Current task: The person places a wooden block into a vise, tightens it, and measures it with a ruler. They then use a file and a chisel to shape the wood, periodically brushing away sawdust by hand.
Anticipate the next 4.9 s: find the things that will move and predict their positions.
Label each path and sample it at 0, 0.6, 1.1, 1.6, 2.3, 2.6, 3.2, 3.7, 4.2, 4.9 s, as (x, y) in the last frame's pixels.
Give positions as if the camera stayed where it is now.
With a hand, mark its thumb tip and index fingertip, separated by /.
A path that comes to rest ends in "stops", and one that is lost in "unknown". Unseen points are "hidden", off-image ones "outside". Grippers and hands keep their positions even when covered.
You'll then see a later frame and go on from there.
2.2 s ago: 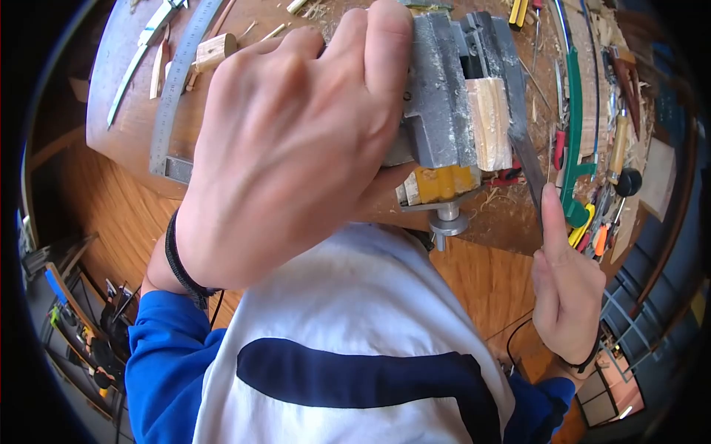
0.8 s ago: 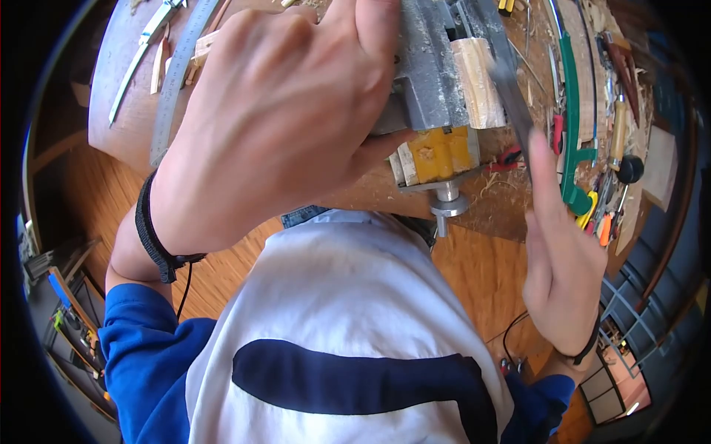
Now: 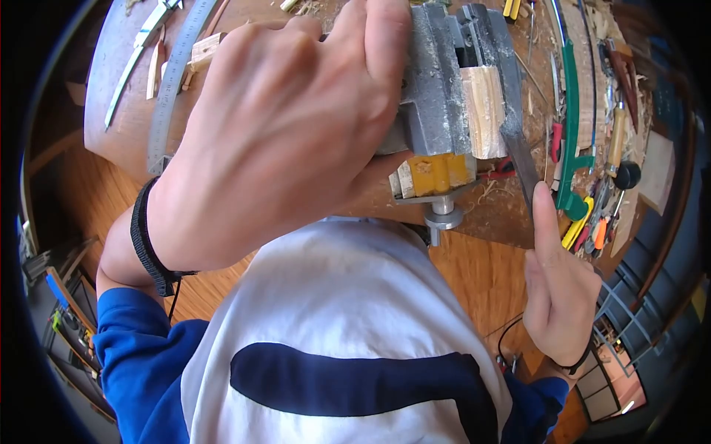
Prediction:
flat metal file: (528, 175) (527, 163) (524, 164) (524, 154) (522, 164) (520, 153) (522, 122) (526, 160) (526, 136) (528, 137)
right hand: (540, 249)/(534, 176) (544, 256)/(532, 179) (542, 253)/(532, 179) (536, 245)/(533, 172) (530, 245)/(526, 176) (530, 241)/(531, 175) (536, 222)/(531, 142) (543, 255)/(534, 177) (547, 250)/(532, 170) (548, 237)/(535, 153)

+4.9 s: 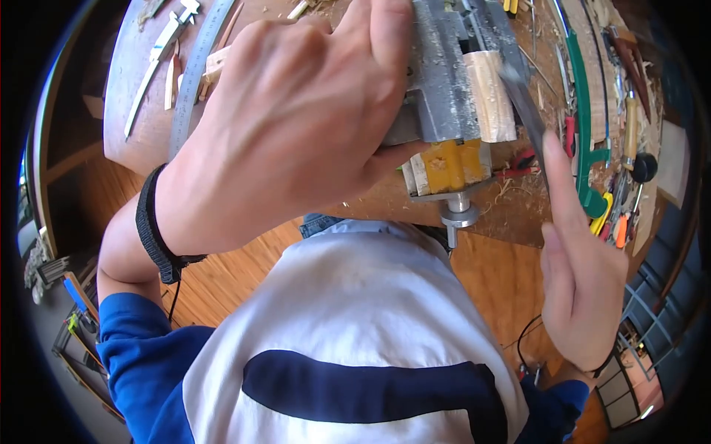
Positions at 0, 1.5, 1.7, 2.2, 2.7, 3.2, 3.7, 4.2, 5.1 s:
flat metal file: (533, 124) (530, 155) (508, 70) (529, 126) (534, 159) (529, 108) (514, 72) (531, 158) (515, 104)
left hand: (369, 129)/(357, 12) (398, 130)/outside (402, 133)/outside (405, 135)/outside (383, 124)/outside (396, 128)/outside (402, 123)/(383, 2) (435, 160)/(393, 7) (428, 164)/(407, 18)
right hand: (562, 228)/(541, 140) (541, 221)/(536, 143) (544, 171)/(524, 78) (552, 219)/(546, 134) (554, 221)/(541, 136) (559, 214)/(545, 128) (551, 178)/(521, 66) (548, 243)/(538, 171) (556, 226)/(543, 144)

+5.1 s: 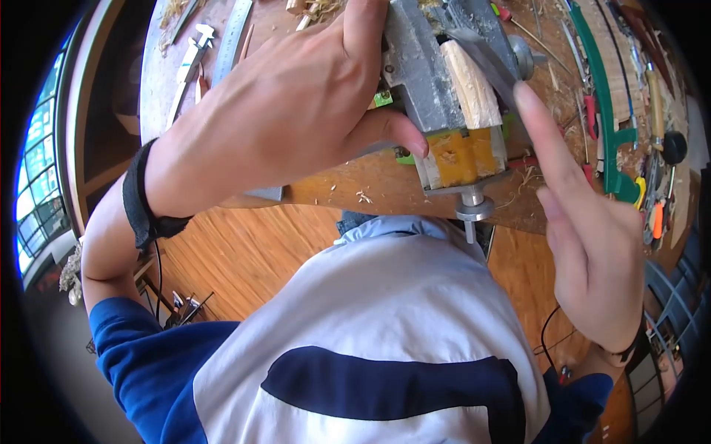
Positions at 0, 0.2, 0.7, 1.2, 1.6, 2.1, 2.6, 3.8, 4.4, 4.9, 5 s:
flat metal file: (504, 84) (528, 133) (524, 110) (527, 129) (528, 120) (524, 103) (531, 134) (530, 133) (531, 129) (537, 144) (529, 116)
left hand: (422, 155)/(383, 20) (405, 150)/(376, 18) (398, 146)/(384, 5) (406, 147)/(373, 18) (433, 159)/(367, 40) (422, 147)/(369, 35) (419, 139)/(364, 30) (408, 146)/(387, 14) (435, 153)/(377, 26) (442, 157)/(376, 33) (439, 159)/(378, 35)
right hand: (567, 210)/(538, 121) (567, 226)/(540, 145) (564, 218)/(540, 130) (573, 223)/(540, 137) (566, 216)/(540, 129) (556, 192)/(520, 99) (539, 184)/(497, 89) (572, 231)/(549, 152) (575, 225)/(548, 142) (571, 227)/(544, 148) (576, 219)/(549, 141)

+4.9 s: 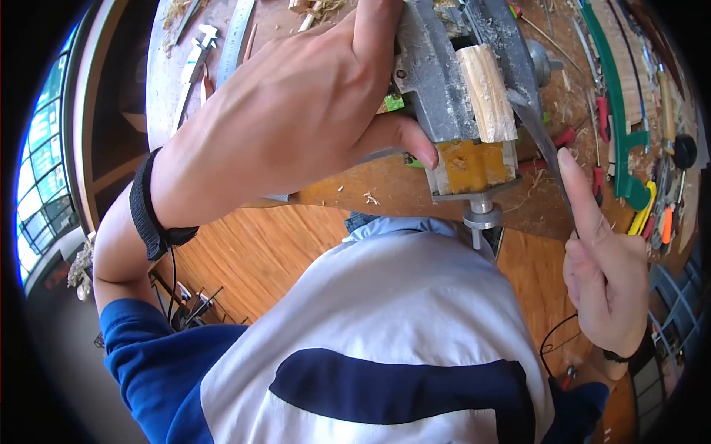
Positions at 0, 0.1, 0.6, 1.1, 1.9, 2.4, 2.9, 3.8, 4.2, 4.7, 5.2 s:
flat metal file: (548, 149) (540, 119) (543, 137) (533, 103) (532, 128) (534, 113) (539, 133) (540, 144) (541, 136) (550, 147) (542, 118)
left hand: (448, 163)/(379, 32) (445, 165)/(380, 34) (440, 161)/(390, 26) (414, 148)/(378, 22) (422, 159)/(366, 36) (427, 146)/(364, 27) (434, 154)/(371, 16) (437, 153)/(380, 10) (434, 146)/(367, 23) (426, 137)/(365, 24) (435, 155)/(383, 32)
right hand: (580, 238)/(554, 153) (585, 228)/(560, 146) (581, 217)/(551, 133) (575, 186)/(539, 95) (579, 242)/(561, 161) (574, 238)/(557, 152) (582, 239)/(561, 158) (560, 243)/(553, 162) (568, 226)/(558, 145) (579, 226)/(565, 151) (585, 239)/(560, 147)

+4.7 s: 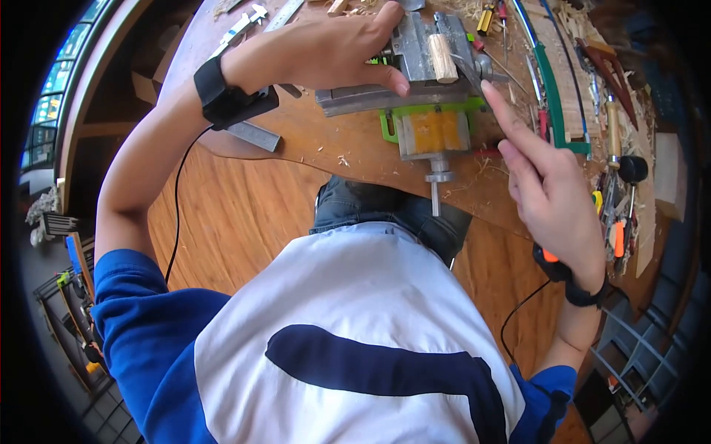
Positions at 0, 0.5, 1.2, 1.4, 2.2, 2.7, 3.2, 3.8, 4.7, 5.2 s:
flat metal file: (475, 81) (474, 77) (461, 55) (480, 90) (490, 112) (488, 97) (484, 91) (479, 80) (458, 42) (484, 93)
left hand: (402, 91)/(381, 26) (406, 100)/(390, 31) (404, 102)/(391, 30) (401, 104)/(393, 28) (394, 108)/(403, 23) (414, 96)/(385, 38) (407, 95)/(382, 39) (416, 99)/(393, 44) (408, 96)/(402, 19) (401, 102)/(399, 24)
right hand: (508, 142)/(485, 82) (517, 157)/(483, 85) (512, 131)/(474, 67) (523, 158)/(491, 95) (523, 163)/(495, 113) (521, 153)/(495, 107) (527, 149)/(503, 103) (510, 130)/(490, 85) (501, 103)/(475, 54) (515, 147)/(491, 97)

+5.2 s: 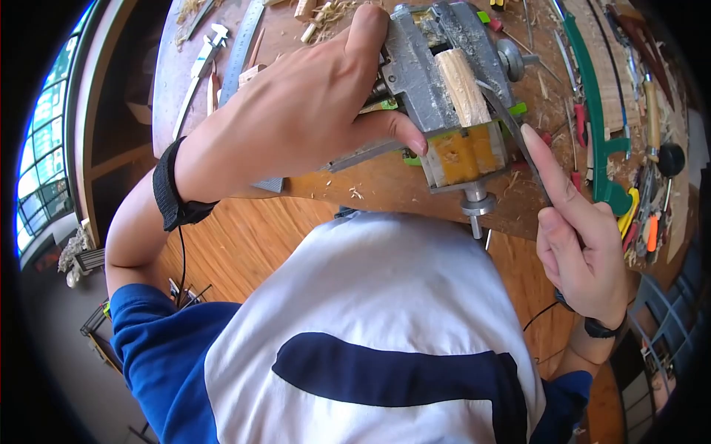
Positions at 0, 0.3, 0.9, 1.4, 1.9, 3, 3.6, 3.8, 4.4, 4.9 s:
flat metal file: (512, 125) (509, 109) (507, 97) (519, 122) (522, 127) (519, 126) (526, 144) (527, 133) (522, 136) (530, 155)
left hand: (404, 146)/(380, 32) (403, 146)/(376, 32) (400, 146)/(377, 31) (406, 150)/(388, 29) (403, 147)/(383, 27) (409, 150)/(381, 29) (411, 154)/(384, 29) (410, 150)/(381, 28) (415, 140)/(368, 40) (422, 133)/(357, 54)
right hand: (547, 206)/(522, 131) (569, 212)/(534, 131) (571, 199)/(536, 127) (578, 197)/(534, 117) (581, 179)/(538, 92) (586, 184)/(554, 105) (556, 185)/(519, 105) (563, 197)/(531, 121) (562, 225)/(538, 155) (566, 241)/(541, 172)

